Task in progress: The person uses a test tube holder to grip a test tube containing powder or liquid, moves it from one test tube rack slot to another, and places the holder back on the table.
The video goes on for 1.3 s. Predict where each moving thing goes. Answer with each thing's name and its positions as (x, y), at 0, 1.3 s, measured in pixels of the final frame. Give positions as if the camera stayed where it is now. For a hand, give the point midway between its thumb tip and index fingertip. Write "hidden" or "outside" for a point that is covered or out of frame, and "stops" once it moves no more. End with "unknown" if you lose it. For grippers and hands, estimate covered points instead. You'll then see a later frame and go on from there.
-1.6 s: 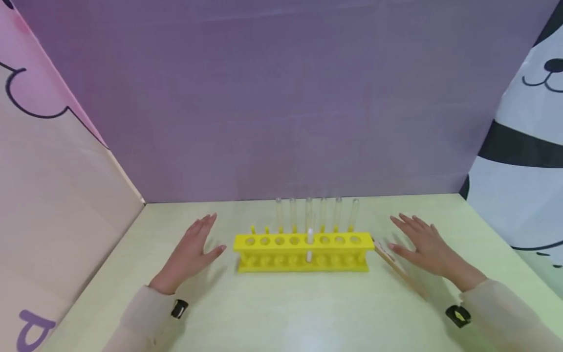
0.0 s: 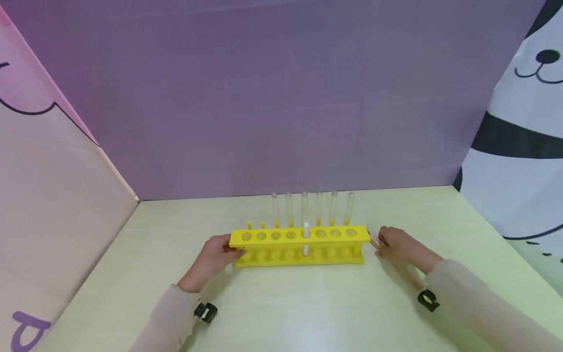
right hand: (380, 249) (395, 248)

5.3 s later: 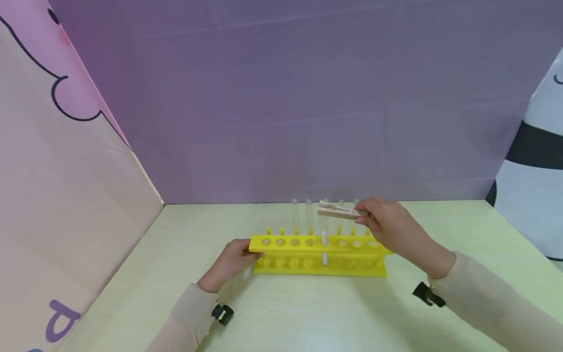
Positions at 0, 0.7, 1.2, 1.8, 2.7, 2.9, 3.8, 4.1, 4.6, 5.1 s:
wooden test tube holder: (361, 215) (355, 218) (354, 225) (352, 233) (352, 242) (352, 242) (352, 242) (354, 241) (355, 235) (357, 229)
test tube with white contents: (325, 240) (325, 240) (325, 240) (325, 240) (325, 240) (325, 240) (325, 239) (325, 239) (326, 233) (326, 227)
right hand: (356, 219) (351, 223) (350, 229) (350, 238) (348, 247) (348, 247) (348, 245) (347, 243) (349, 237) (351, 231)

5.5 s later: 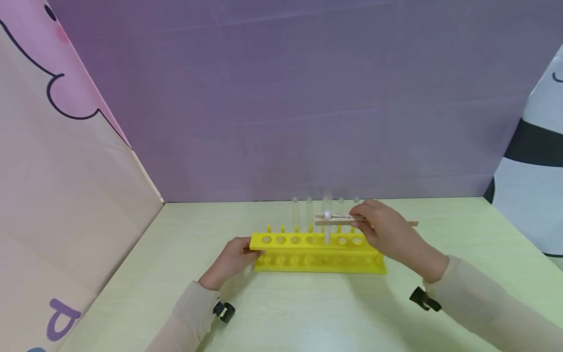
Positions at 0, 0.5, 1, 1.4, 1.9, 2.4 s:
wooden test tube holder: (360, 221) (361, 216) (363, 209) (358, 210) (349, 213) (346, 217)
test tube with white contents: (328, 219) (328, 214) (329, 205) (324, 206) (317, 209) (314, 214)
right hand: (352, 223) (353, 220) (354, 211) (349, 212) (340, 216) (338, 219)

